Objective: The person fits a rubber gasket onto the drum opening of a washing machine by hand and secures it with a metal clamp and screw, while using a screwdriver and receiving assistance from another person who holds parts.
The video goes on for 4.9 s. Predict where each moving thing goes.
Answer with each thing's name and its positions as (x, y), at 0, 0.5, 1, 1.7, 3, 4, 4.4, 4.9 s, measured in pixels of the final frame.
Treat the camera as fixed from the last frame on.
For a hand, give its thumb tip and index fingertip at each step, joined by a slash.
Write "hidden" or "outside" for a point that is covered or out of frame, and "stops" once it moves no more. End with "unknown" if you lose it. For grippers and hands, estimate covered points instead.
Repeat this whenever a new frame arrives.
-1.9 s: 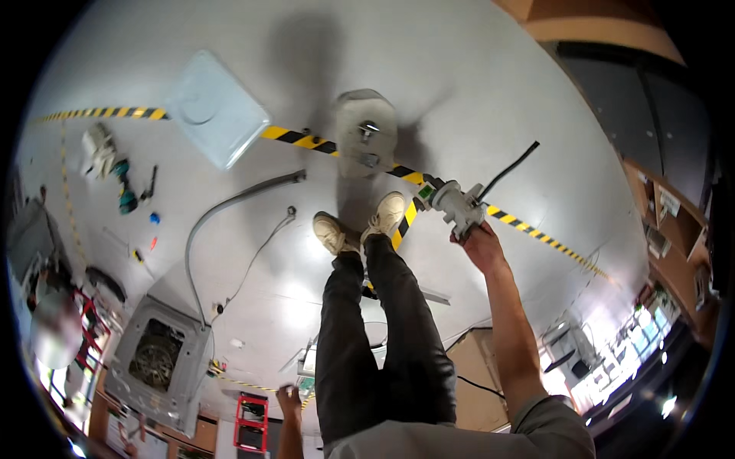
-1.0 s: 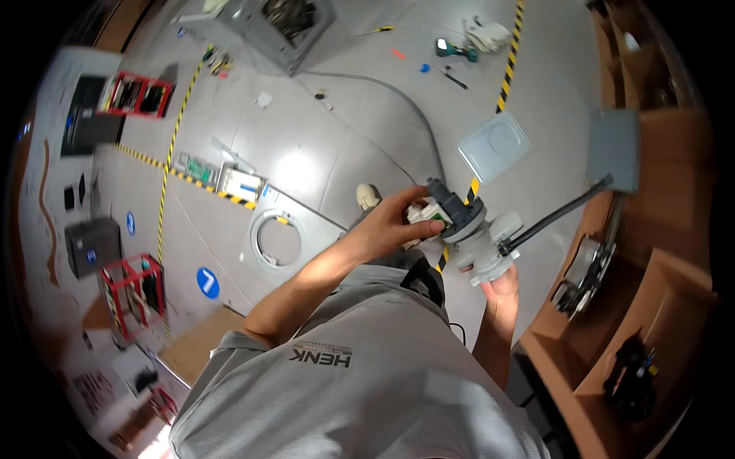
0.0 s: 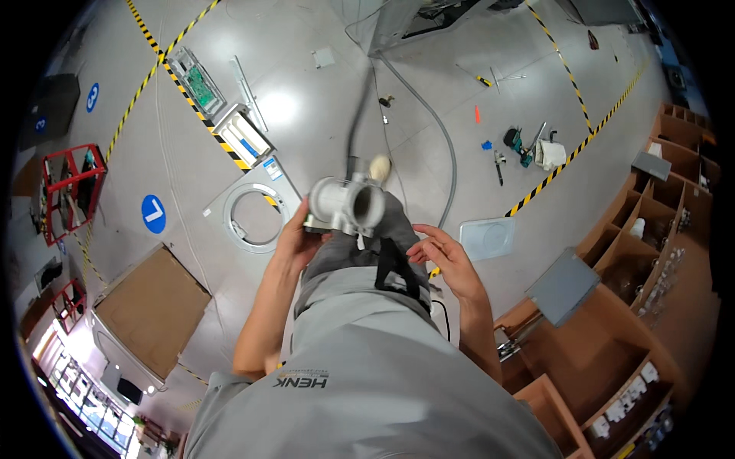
grey drain pump with thin black hose: (342, 207) (298, 182) (285, 162) (265, 178) (179, 17) outside outside outside
beige pump filter plug with black cap: (386, 101) (386, 101) (393, 105) (347, 85) outside outside outside outside
left hand: (302, 197)/(321, 199) (291, 172)/(299, 167) (291, 160)/(295, 155) (242, 180)/(254, 172) (168, 6)/(173, 9) outside outside outside
right hand: (425, 244)/(415, 228) (401, 133)/(403, 123) (396, 113)/(399, 102) (351, 100)/(357, 95) outside outside outside outside

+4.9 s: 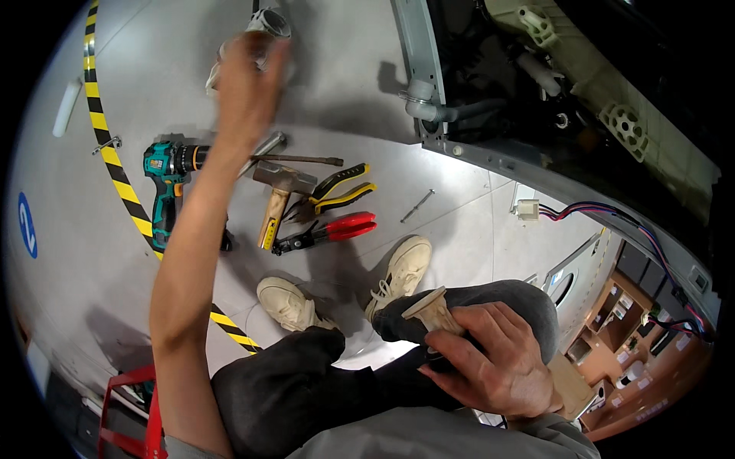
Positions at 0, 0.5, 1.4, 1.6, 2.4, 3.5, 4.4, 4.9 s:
grey drain pump with thin black hose: (257, 41) (237, 59) stops
beige pump filter plug with black cap: (438, 333) (457, 329) (457, 339) (468, 352) (473, 351) (351, 241) (379, 140) (378, 133)
grey drain hose with elbow end: (423, 101) (454, 113) hidden hidden hidden hidden hidden hidden
left hand: (288, 45)/(256, 32) (460, 121)/(438, 113) (429, 112)/(430, 111) (470, 87)/(472, 75) unknown
right hand: (437, 366)/(438, 336) (449, 367)/(458, 339) (456, 350)/(467, 321) (450, 358)/(461, 324) (438, 365)/(453, 339) (393, 217)/(388, 176) (415, 214)/(413, 194) (409, 214)/(404, 195)

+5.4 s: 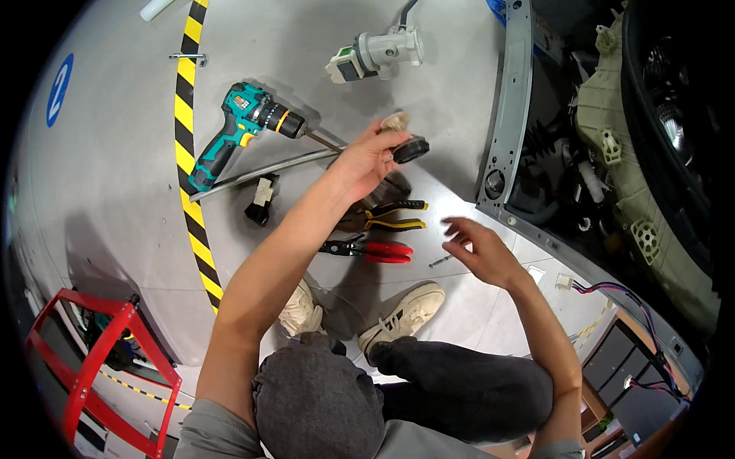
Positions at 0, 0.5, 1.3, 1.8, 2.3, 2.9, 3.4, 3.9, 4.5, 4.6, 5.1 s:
grey drain pump with thin black hose: (377, 54) (377, 54) (406, 47) (440, 150) (438, 154) (417, 147) stops
beige pump filter plug with black cap: (403, 138) (450, 230) (461, 247) (466, 245) (454, 228) stops
thin metal wire clamp ring: hidden hidden hidden hidden hidden (289, 326) (312, 314) (311, 310) (305, 310) (311, 311) (322, 333)
left hand: (409, 138)/(411, 124) (461, 238)/(452, 188) (394, 62)/(392, 39) (423, 155)/(438, 127) (416, 156)/(434, 134) (206, 331)/(200, 331) (288, 362)/(283, 367) (269, 358)/(274, 362) (271, 371)/(282, 372) (276, 376)/(287, 376) (293, 397)/(305, 397)
right hand: (448, 251)/(446, 222) (448, 260)/(456, 202) (453, 266)/(460, 226) (457, 256)/(473, 222) (448, 240)/(470, 213) (471, 258)/(474, 225) (440, 264)/(433, 243) (472, 321)/(468, 296) (514, 451)/(527, 416) (516, 450)/(526, 416) (518, 447)/(526, 420)

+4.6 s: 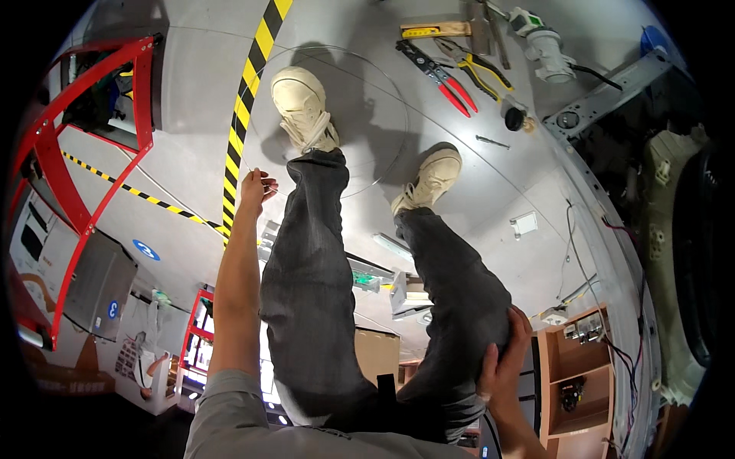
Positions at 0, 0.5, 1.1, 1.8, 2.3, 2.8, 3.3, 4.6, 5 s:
thin metal wire clamp ring: (326, 123) (326, 147) (326, 154) (314, 160) (258, 197) (51, 356) (50, 334) (248, 426) (278, 425)
left hand: (257, 169)/(267, 175) (264, 198)/(275, 204) (264, 201)/(276, 209) (274, 222)/(280, 221) (258, 239)/(260, 232) outside/(115, 454) unknown
right hand: (492, 343)/(515, 311) (483, 346)/(506, 318) (464, 354)/(488, 329) (443, 354)/(466, 330) (438, 354)/(459, 330) (524, 303)/(538, 259) unknown

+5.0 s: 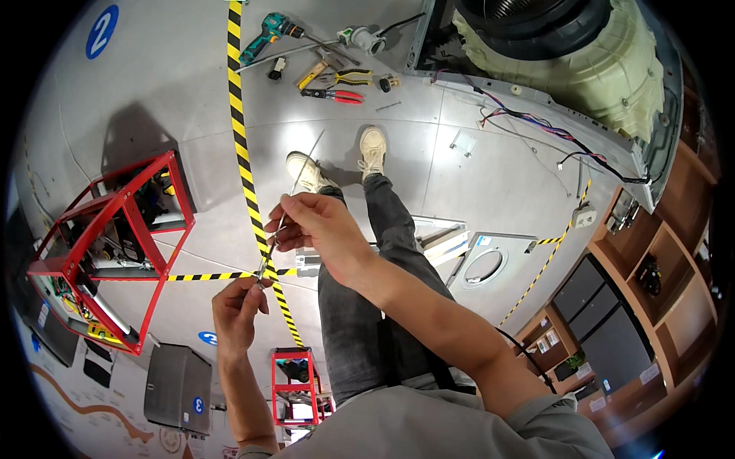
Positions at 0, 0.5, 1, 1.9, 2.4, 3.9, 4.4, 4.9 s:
thin metal wire clamp ring: (281, 218) (282, 190) (287, 188) (240, 195) hidden hidden hidden hidden
long metal screw with spring: (388, 106) (388, 106) (390, 109) (345, 121) hidden hidden hidden hidden
left hand: (258, 285)/(267, 284) (271, 247)/(278, 245) (274, 234)/(279, 236) (264, 277)/(262, 268) unknown
right hand: (287, 197)/(274, 218) (367, 162)/(363, 174) (391, 111)/(392, 118) (350, 134)/(353, 120) unknown

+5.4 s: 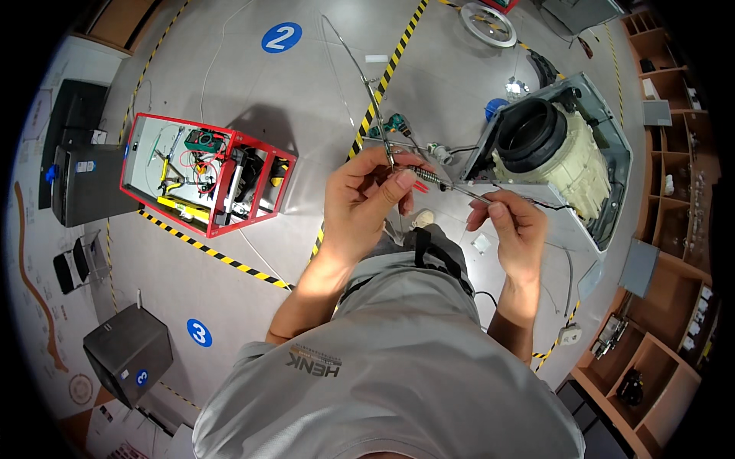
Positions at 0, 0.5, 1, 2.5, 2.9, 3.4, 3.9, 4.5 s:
thin metal wire clamp ring: (362, 115) (438, 121) (490, 140) (579, 45) (602, 90) (593, 109) (536, 113) (523, 138)
long metal screw with spring: (451, 187) (449, 183) (520, 147) (608, 70) (617, 107) (588, 91) (535, 128) (513, 169)
left hand: (410, 177)/(413, 159) (427, 164)/(434, 159) (451, 149)/(452, 149) (555, 50)/(555, 54) (560, 65)/(559, 67) (553, 82)/(550, 85) (530, 93)/(523, 94) (526, 107)/(521, 107)
right hand: (487, 206)/(477, 199) (459, 201)/(451, 210) (517, 147)/(506, 156) (602, 66)/(594, 66) (612, 98)/(605, 96) (585, 88)/(588, 90) (533, 121)/(527, 122) (511, 165)/(505, 165)

